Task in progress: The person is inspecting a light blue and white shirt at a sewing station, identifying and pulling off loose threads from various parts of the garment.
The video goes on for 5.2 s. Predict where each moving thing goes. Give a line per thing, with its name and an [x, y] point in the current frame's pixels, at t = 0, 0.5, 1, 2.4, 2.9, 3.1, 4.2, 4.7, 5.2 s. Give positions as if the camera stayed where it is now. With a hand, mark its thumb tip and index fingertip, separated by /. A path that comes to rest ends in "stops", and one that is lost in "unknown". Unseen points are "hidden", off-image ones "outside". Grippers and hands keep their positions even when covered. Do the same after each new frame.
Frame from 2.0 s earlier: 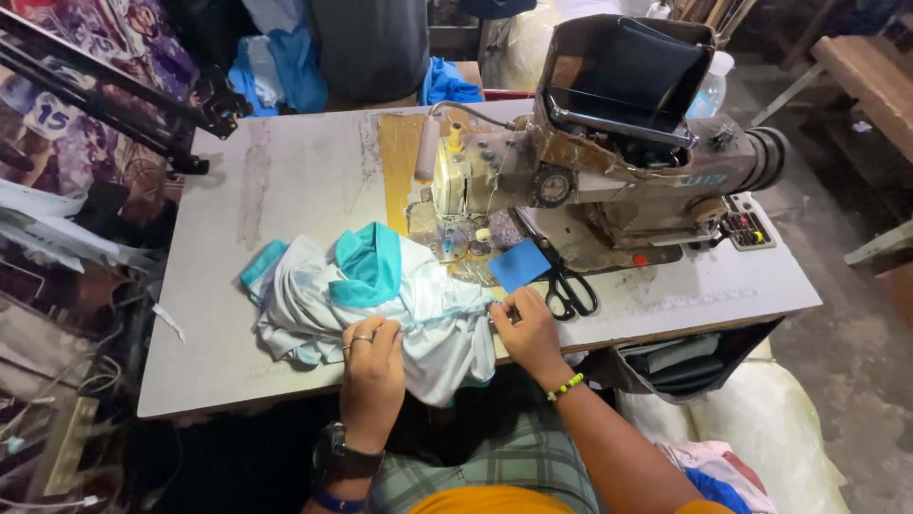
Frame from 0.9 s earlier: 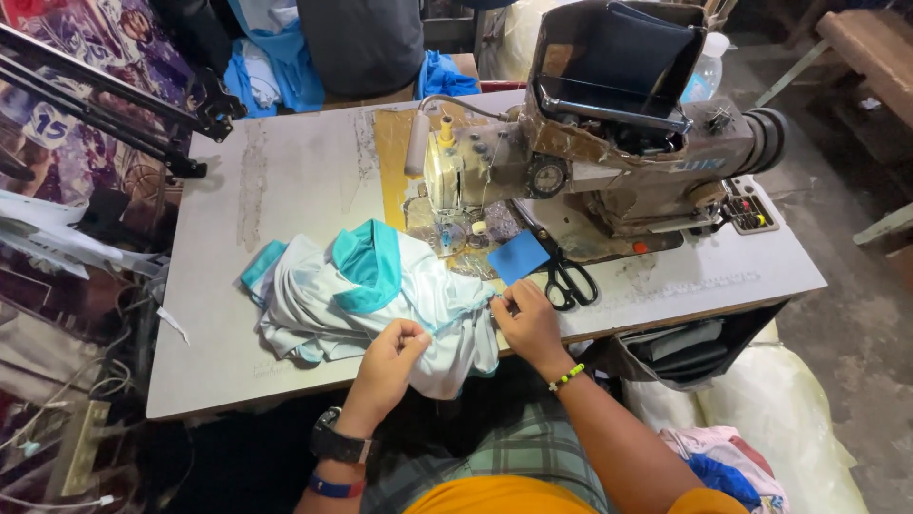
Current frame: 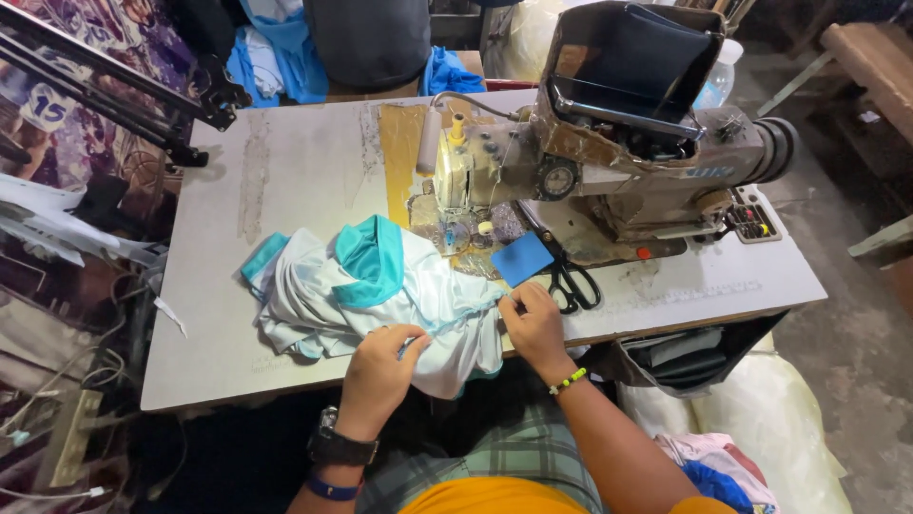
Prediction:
left hand: [426, 342]/[426, 340] [432, 335]/[437, 324] [444, 333]/[433, 333] [422, 322]/[411, 307] [436, 311]/[430, 318] [418, 309]/[422, 307] [432, 355]/[431, 350] [414, 356]/[409, 360] [380, 333]/[389, 318]

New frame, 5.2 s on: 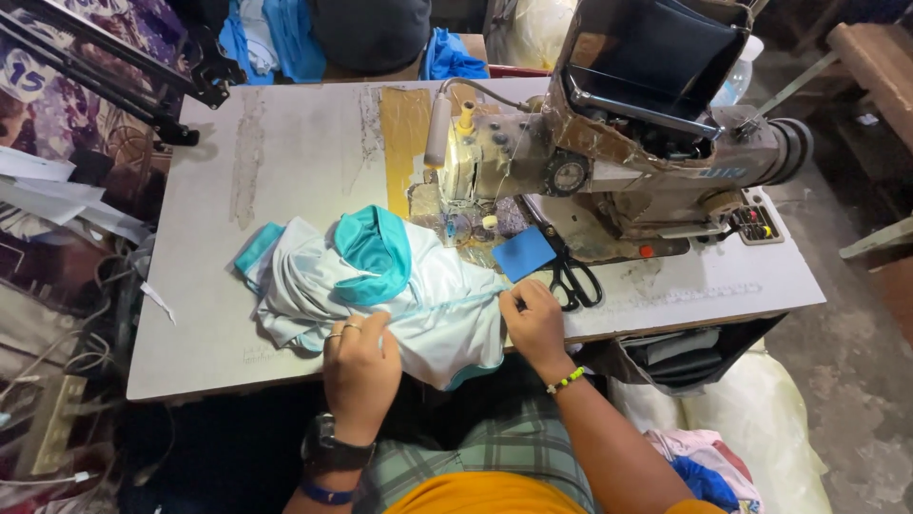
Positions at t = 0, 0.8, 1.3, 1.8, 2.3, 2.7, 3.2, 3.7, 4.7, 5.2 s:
left hand: [379, 330]/[388, 314] [412, 314]/[423, 301] [465, 313]/[458, 314] [492, 313]/[493, 282] [489, 318]/[485, 323] [495, 309]/[484, 298] [491, 305]/[479, 305] [422, 322]/[398, 315] [413, 351]/[385, 342] [422, 284]/[429, 289]
right hand: [511, 292]/[523, 314] [515, 290]/[525, 313] [498, 307]/[515, 319] [499, 306]/[500, 313] [515, 313]/[503, 304] [514, 303]/[503, 291] [518, 304]/[510, 307] [508, 293]/[517, 309] [492, 293]/[503, 307] [511, 311]/[516, 322]

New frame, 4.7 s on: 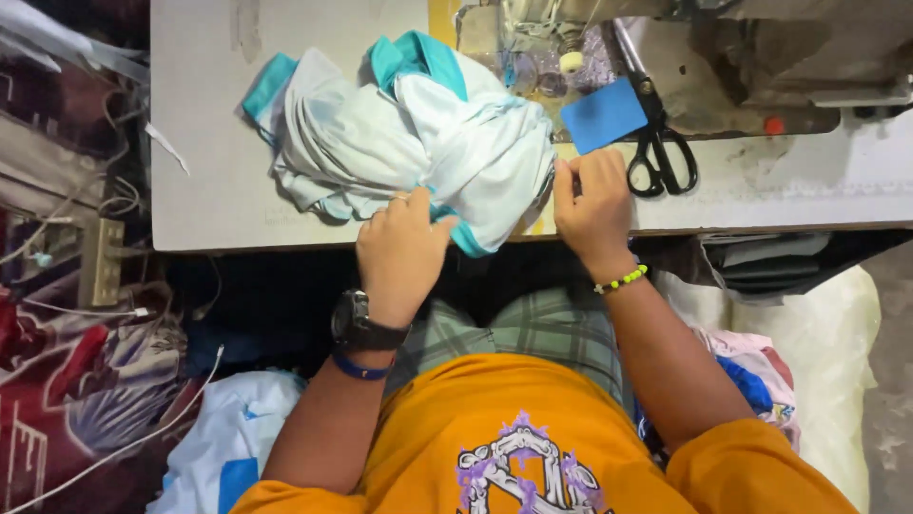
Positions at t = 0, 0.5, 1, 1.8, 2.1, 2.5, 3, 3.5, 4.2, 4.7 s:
left hand: [455, 225]/[423, 211] [474, 140]/[482, 147] [493, 123]/[494, 118] [444, 153]/[452, 138] [393, 133]/[391, 117] [392, 128]/[399, 120] [435, 165]/[424, 147] [535, 259]/[538, 244] [552, 225]/[559, 234] [466, 203]/[488, 187]
right hand: [559, 161]/[570, 181] [578, 186]/[581, 201] [558, 182]/[575, 201] [572, 184]/[573, 196] [541, 189]/[559, 205] [541, 182]/[564, 201] [559, 169]/[578, 200] [550, 184]/[569, 197] [539, 230]/[552, 228] [544, 195]/[565, 215]

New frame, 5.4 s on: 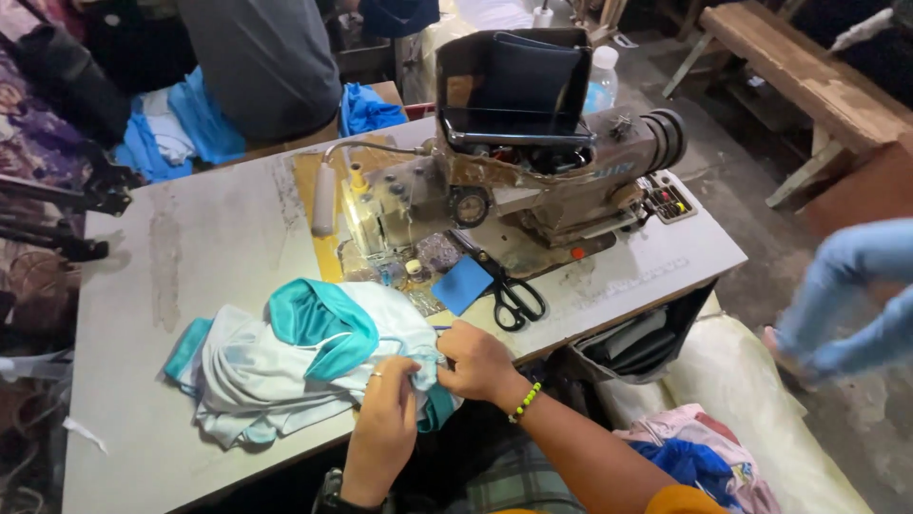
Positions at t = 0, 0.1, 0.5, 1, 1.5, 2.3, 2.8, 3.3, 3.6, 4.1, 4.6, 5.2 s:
left hand: [407, 384]/[419, 369] [416, 385]/[417, 370] [386, 380]/[383, 376] [429, 386]/[423, 355] [411, 389]/[421, 362] [410, 383]/[422, 378] [326, 388]/[342, 386] [315, 389]/[313, 387] [352, 400]/[368, 374] [380, 380]/[371, 369] [341, 383]/[353, 369] [417, 381]/[413, 350]
right hand: [435, 361]/[457, 363] [441, 356]/[459, 362] [442, 344]/[458, 358] [440, 353]/[456, 362] [436, 358]/[452, 364] [431, 361]/[452, 361] [439, 343]/[460, 353] [437, 339]/[459, 348] [442, 336]/[465, 348] [434, 344]/[457, 353] stops

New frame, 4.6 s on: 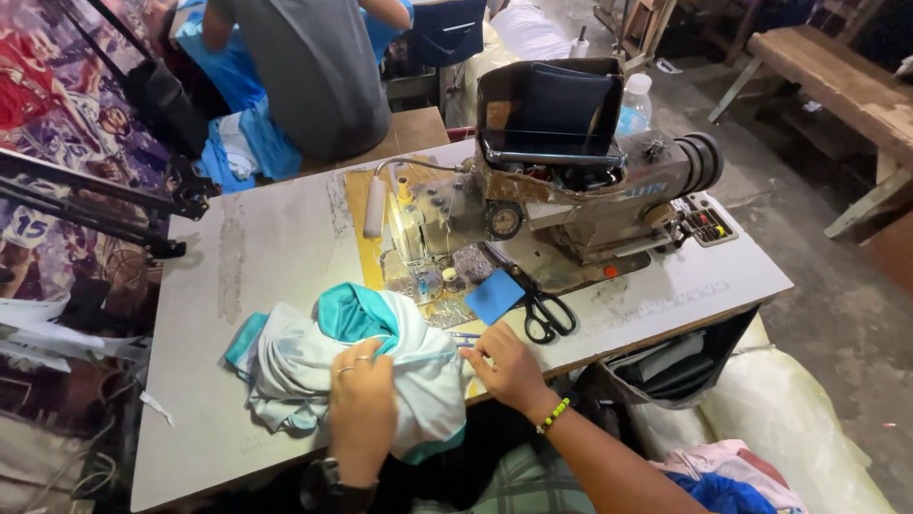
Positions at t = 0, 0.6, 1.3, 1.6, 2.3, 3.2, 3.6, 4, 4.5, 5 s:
left hand: [377, 380]/[388, 368] [446, 384]/[444, 354] [431, 370]/[436, 376] [428, 360]/[434, 368] [367, 423]/[357, 408] [314, 375]/[315, 367] [347, 365]/[344, 352] [333, 361]/[336, 344] [379, 370]/[367, 349] [400, 395]/[381, 419]
right hand: [463, 352]/[485, 361] [464, 353]/[485, 363] [461, 355]/[487, 365] [459, 369]/[480, 389] [453, 345]/[462, 350] [451, 353]/[465, 359] [453, 352]/[467, 361] [459, 348]/[472, 361] stops

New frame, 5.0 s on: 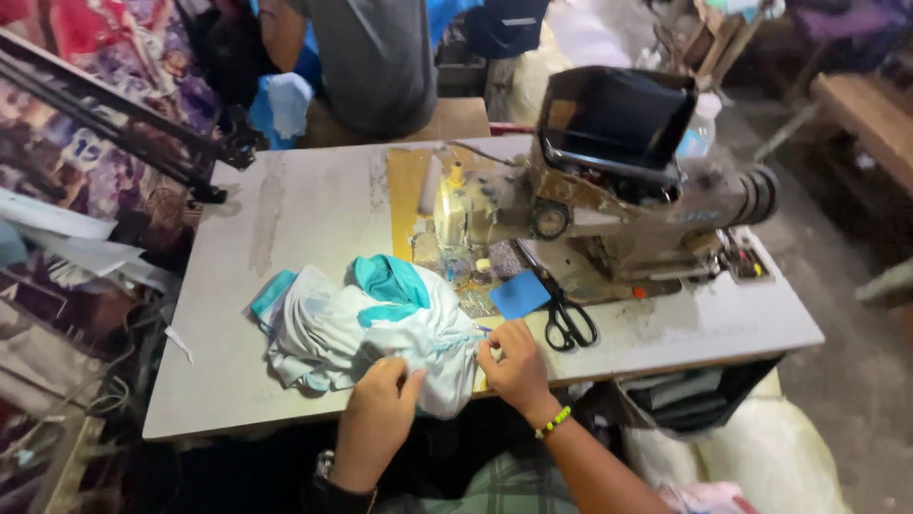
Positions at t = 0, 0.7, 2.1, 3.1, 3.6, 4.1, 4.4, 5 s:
left hand: [421, 373]/[400, 393] [404, 330]/[386, 305] [349, 319]/[352, 316] [398, 340]/[396, 322] [449, 350]/[434, 359] [462, 358]/[463, 363] [450, 357]/[452, 356] [476, 382]/[466, 392]
right hand: [486, 340]/[498, 357] [484, 338]/[492, 350] [470, 356]/[490, 368] [478, 354]/[496, 369] [482, 351]/[498, 365] [469, 362]/[496, 368] [459, 370]/[494, 369] [470, 388]/[482, 388]

